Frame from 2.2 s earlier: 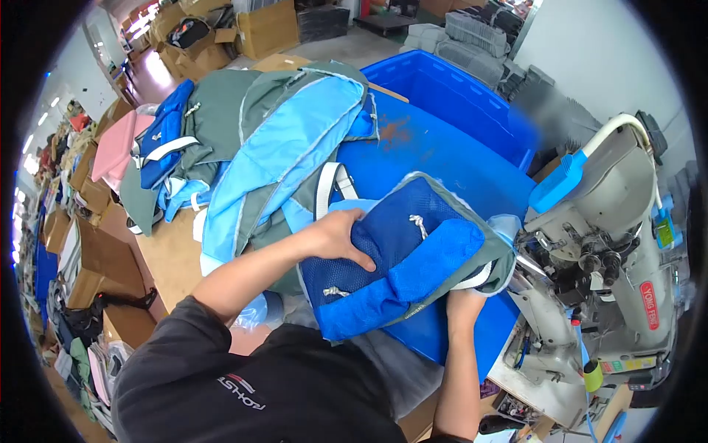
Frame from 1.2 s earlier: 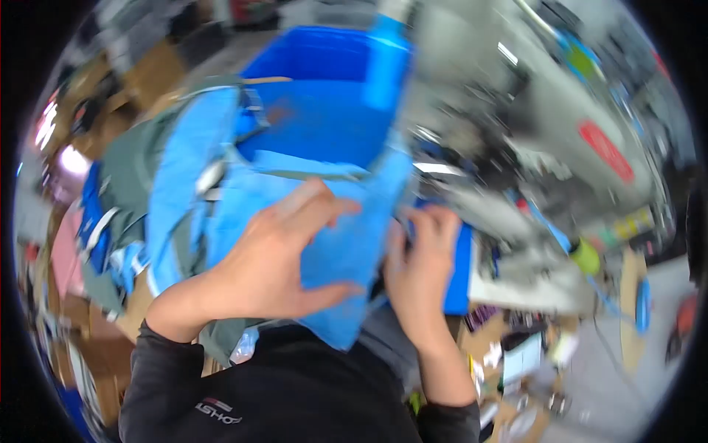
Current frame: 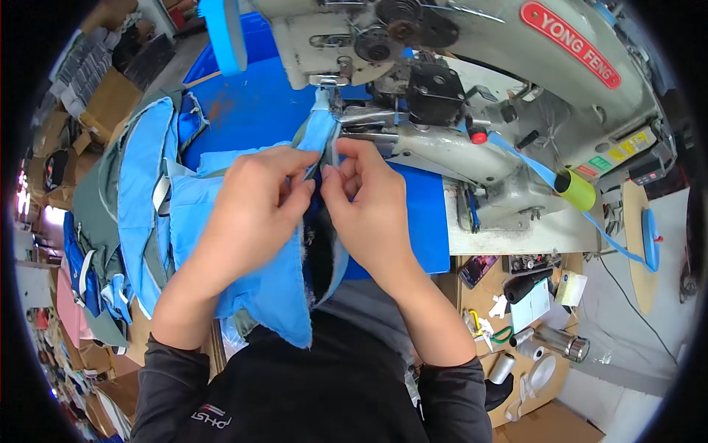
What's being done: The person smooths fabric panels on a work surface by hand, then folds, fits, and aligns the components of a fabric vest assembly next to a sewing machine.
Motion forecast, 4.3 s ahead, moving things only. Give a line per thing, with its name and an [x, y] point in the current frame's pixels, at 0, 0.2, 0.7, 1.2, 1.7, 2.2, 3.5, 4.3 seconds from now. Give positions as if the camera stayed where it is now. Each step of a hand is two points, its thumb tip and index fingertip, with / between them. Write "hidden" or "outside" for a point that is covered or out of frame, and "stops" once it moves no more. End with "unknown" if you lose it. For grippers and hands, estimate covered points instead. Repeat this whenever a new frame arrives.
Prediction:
blue and gray fabric assembly with light blue lining: [260, 227] [275, 234] [246, 246] [239, 227] [242, 219] [247, 225] [252, 190] [287, 198]
left hand: [303, 185]/[312, 157] [308, 184]/[321, 155] [315, 185]/[325, 161] [336, 178]/[332, 174] [337, 167]/[333, 147] [342, 187]/[334, 178] [352, 208]/[338, 131] [293, 215]/[308, 180]
right hand: [325, 172]/[336, 151] [326, 173]/[334, 151] [336, 167]/[336, 150] [345, 163]/[339, 145] [342, 167]/[345, 152] [351, 187]/[348, 163] [349, 155]/[344, 148] [358, 246]/[368, 198]

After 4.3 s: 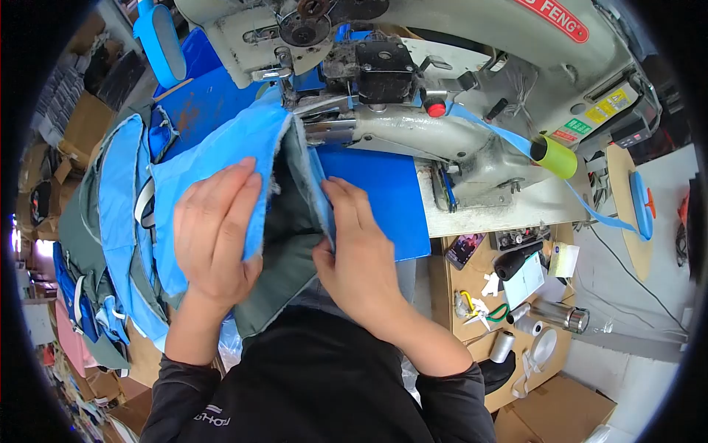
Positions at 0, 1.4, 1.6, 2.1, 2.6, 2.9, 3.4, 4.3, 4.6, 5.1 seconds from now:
blue and gray fabric assembly with light blue lining: [243, 199] [218, 199] [206, 202] [205, 205] [206, 185] [214, 174] [232, 187] [226, 191] [197, 197] [203, 188]
left hand: [250, 216]/[257, 179] [282, 230]/[274, 192] [286, 232]/[275, 201] [296, 233]/[287, 193] [292, 192]/[290, 157] [286, 179]/[295, 151] [285, 268]/[290, 230] [281, 298]/[289, 267] [278, 206]/[271, 155] [290, 195]/[288, 153]
right hand: [326, 240]/[328, 190] [292, 172]/[300, 151] [296, 178]/[297, 155] [299, 185]/[294, 165] [299, 149]/[294, 135] [298, 145]/[294, 137] [284, 177]/[295, 176] [283, 200]/[292, 197] [293, 202]/[291, 196] [304, 199]/[305, 196]

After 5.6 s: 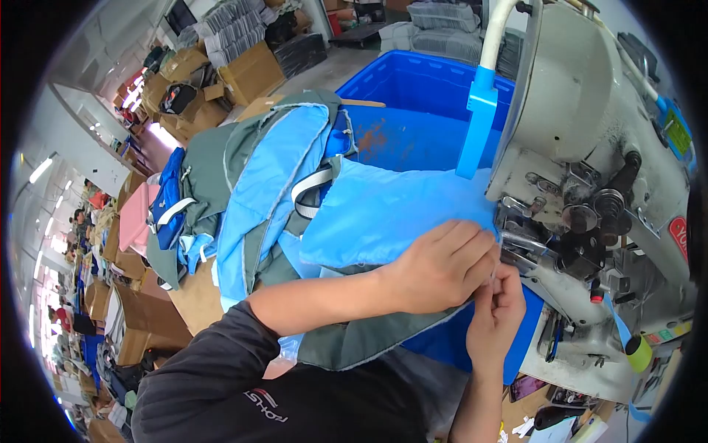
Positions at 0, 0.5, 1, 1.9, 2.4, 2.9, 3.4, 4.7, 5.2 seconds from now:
blue and gray fabric assembly with light blue lining: [393, 227] [388, 228] [387, 231] [391, 257] [382, 248] [384, 255] [386, 259] [406, 274] [411, 256]
left hand: [471, 277]/[494, 246] [457, 267]/[482, 246] [468, 260]/[484, 241] [430, 241]/[471, 227] [452, 261]/[470, 235] [469, 289]/[487, 244] [451, 301]/[478, 252] [467, 318]/[480, 288] [487, 284]/[497, 257]
right hand: [482, 274]/[480, 271] [482, 267]/[482, 264] [482, 259]/[486, 250] [478, 268]/[486, 254] [484, 261]/[490, 249] [477, 255]/[488, 244] [483, 269]/[486, 265] [475, 296]/[474, 283] [487, 263]/[484, 252]

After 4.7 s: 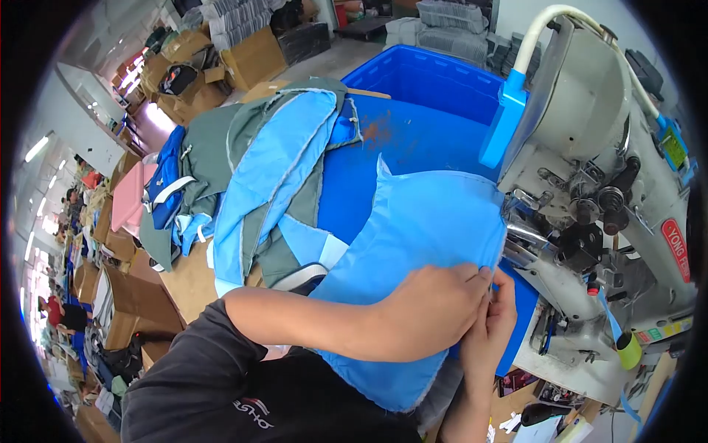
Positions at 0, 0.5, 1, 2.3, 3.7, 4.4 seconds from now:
blue and gray fabric assembly with light blue lining: [415, 260] [421, 243] [422, 243] [432, 219] [432, 200] [434, 229]
left hand: [474, 304]/[487, 276] [493, 272]/[503, 247] [445, 350]/[462, 321] [474, 297]/[487, 274] [475, 256]/[496, 232] [486, 228]/[488, 225]
right hand: [480, 284]/[479, 272] [493, 253]/[490, 243] [492, 316]/[501, 291] [490, 265]/[483, 255] [494, 253]/[492, 242] [494, 266]/[501, 250]

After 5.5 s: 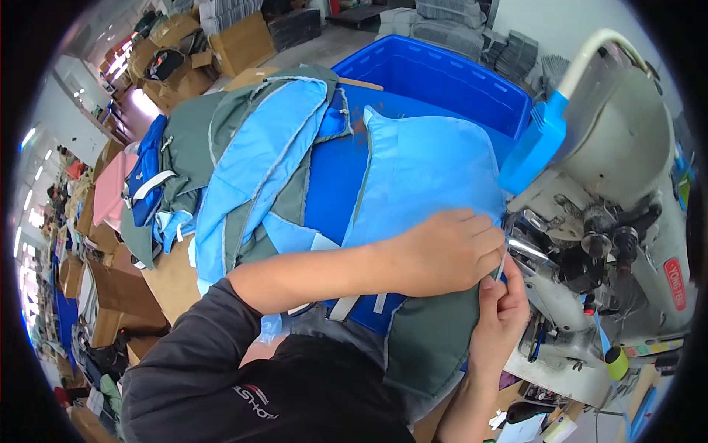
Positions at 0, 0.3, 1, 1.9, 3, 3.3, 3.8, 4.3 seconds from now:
blue and gray fabric assembly with light blue lining: [426, 216] [425, 205] [419, 215] [392, 229] [392, 242] [423, 243] [439, 257] [396, 244]
left hand: [475, 265]/[493, 248] [448, 259]/[474, 233] [456, 254]/[488, 232] [465, 286]/[486, 243] [466, 309]/[485, 272] [485, 276]/[500, 258] [459, 301]/[485, 270] [466, 304]/[484, 274]
right hand: [486, 276]/[495, 251] [489, 265]/[489, 260] [486, 261]/[488, 267] [484, 264]/[488, 271] [490, 272]/[487, 267] [492, 263]/[495, 254] [484, 294]/[493, 280] [472, 295]/[479, 279]

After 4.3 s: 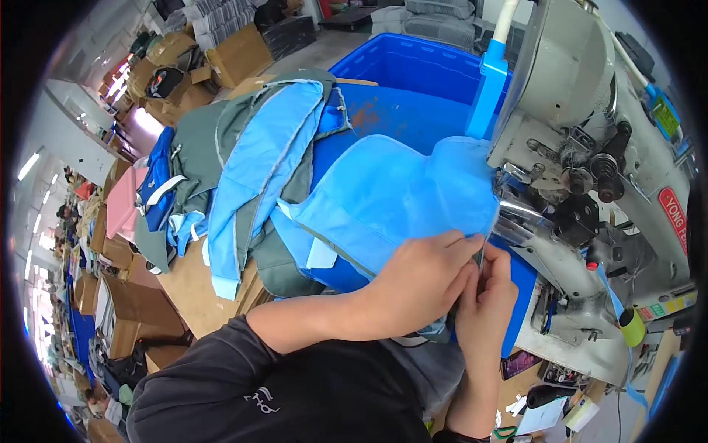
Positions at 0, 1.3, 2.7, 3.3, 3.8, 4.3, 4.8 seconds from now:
blue and gray fabric assembly with light blue lining: [393, 216] [397, 196] [400, 209] [397, 203] [396, 189] [400, 179] [407, 184]
left hand: [466, 268]/[480, 237] [443, 283]/[458, 248] [427, 296]/[477, 265] [452, 290]/[493, 263] [465, 279]/[491, 249] [450, 257]/[477, 230] [342, 173]/[337, 178]
right hand: [472, 263]/[478, 247] [482, 252]/[489, 237] [477, 260]/[477, 238] [473, 251]/[478, 227] [480, 237]/[480, 229] [488, 236]/[489, 226] [490, 235]/[491, 226]

